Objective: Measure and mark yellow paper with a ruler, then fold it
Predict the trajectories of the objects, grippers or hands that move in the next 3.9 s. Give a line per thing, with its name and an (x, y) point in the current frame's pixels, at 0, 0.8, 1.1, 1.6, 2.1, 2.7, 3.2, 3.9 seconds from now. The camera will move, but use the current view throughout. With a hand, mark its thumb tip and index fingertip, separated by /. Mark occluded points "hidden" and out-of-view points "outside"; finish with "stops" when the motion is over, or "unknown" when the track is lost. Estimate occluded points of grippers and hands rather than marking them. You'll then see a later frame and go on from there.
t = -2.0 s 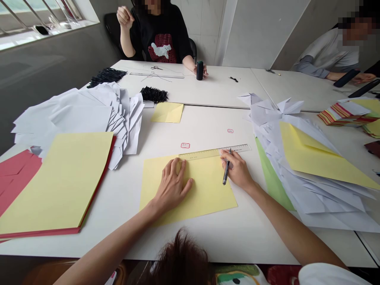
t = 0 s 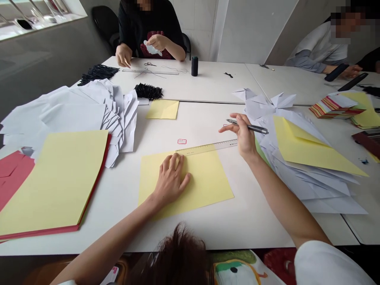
black and grey pen: (248, 126) (226, 158) (226, 158) (226, 159) (226, 159) (226, 159) (226, 159) (191, 136)
right hand: (238, 117)/(230, 118) (219, 151)/(215, 151) (219, 152)/(215, 151) (220, 151)/(215, 152) (219, 152)/(215, 152) (219, 153)/(215, 152) (218, 153)/(215, 151) (179, 140)/(180, 138)

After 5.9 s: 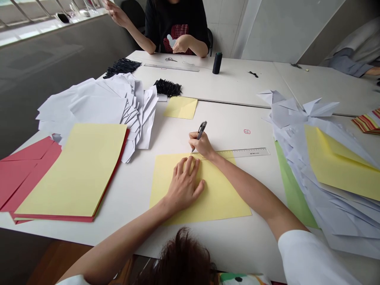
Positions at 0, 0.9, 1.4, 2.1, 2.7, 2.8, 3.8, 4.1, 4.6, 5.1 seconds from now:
black and grey pen: (199, 135) (200, 135) (199, 135) (199, 135) (200, 135) (199, 135) (200, 135) (200, 134) (217, 123) (246, 166)
right hand: (193, 144)/(198, 145) (192, 145)/(198, 145) (192, 145)/(197, 145) (192, 144)/(198, 145) (192, 145)/(198, 145) (192, 145)/(198, 145) (192, 144)/(198, 145) (193, 144)/(198, 145) (203, 121)/(205, 123) (239, 158)/(232, 154)

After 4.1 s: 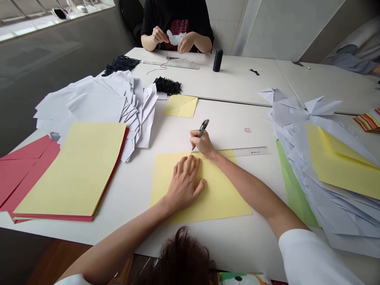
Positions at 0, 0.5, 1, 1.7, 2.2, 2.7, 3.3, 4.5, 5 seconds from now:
yellow paper sheet: (198, 185) (198, 185) (198, 185) (198, 185) (198, 185) (198, 183) (192, 184) (193, 178) (194, 178)
clear plastic ruler: (230, 153) (230, 153) (229, 154) (214, 204) (209, 207) (206, 207) (199, 203) (213, 188) (214, 188)
black and grey pen: (201, 133) (218, 121) (247, 165) (245, 153) (241, 150) (252, 159) (248, 177) (250, 175) (251, 175)
left hand: (204, 180)/(200, 161) (203, 180)/(200, 161) (204, 180)/(201, 161) (204, 178)/(198, 160) (199, 178)/(197, 161) (199, 178)/(198, 161) (199, 176)/(202, 162) (210, 177)/(203, 157) (213, 178)/(203, 156)
right hand: (193, 143)/(198, 143) (203, 119)/(205, 121) (240, 157)/(233, 153) (241, 146)/(237, 145) (235, 145)/(234, 145) (236, 150)/(241, 160) (233, 167)/(247, 175) (237, 163)/(249, 173) (238, 164)/(250, 173)

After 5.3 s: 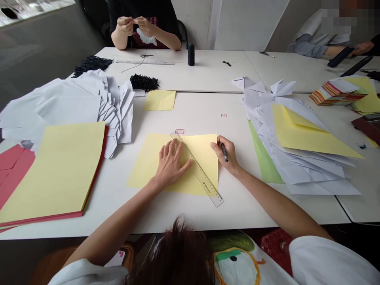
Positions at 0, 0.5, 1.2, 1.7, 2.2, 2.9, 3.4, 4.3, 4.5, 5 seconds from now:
left hand: (193, 160)/(184, 144) (198, 163)/(185, 143) (200, 161)/(186, 143) (199, 162)/(185, 143) (199, 162)/(185, 143) (198, 164)/(185, 144) (201, 166)/(185, 143) (200, 166)/(185, 143) unknown

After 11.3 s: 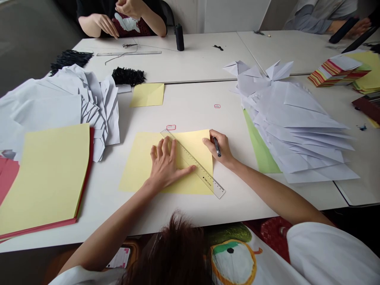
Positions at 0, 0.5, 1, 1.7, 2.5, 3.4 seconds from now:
black and grey pen: (217, 146) (217, 146) (217, 146) (213, 154) (218, 157) (206, 154)
right hand: (205, 141)/(216, 144) (205, 141)/(216, 144) (205, 141)/(216, 144) (197, 144)/(210, 150) (201, 146)/(203, 155) (194, 149)/(195, 151)

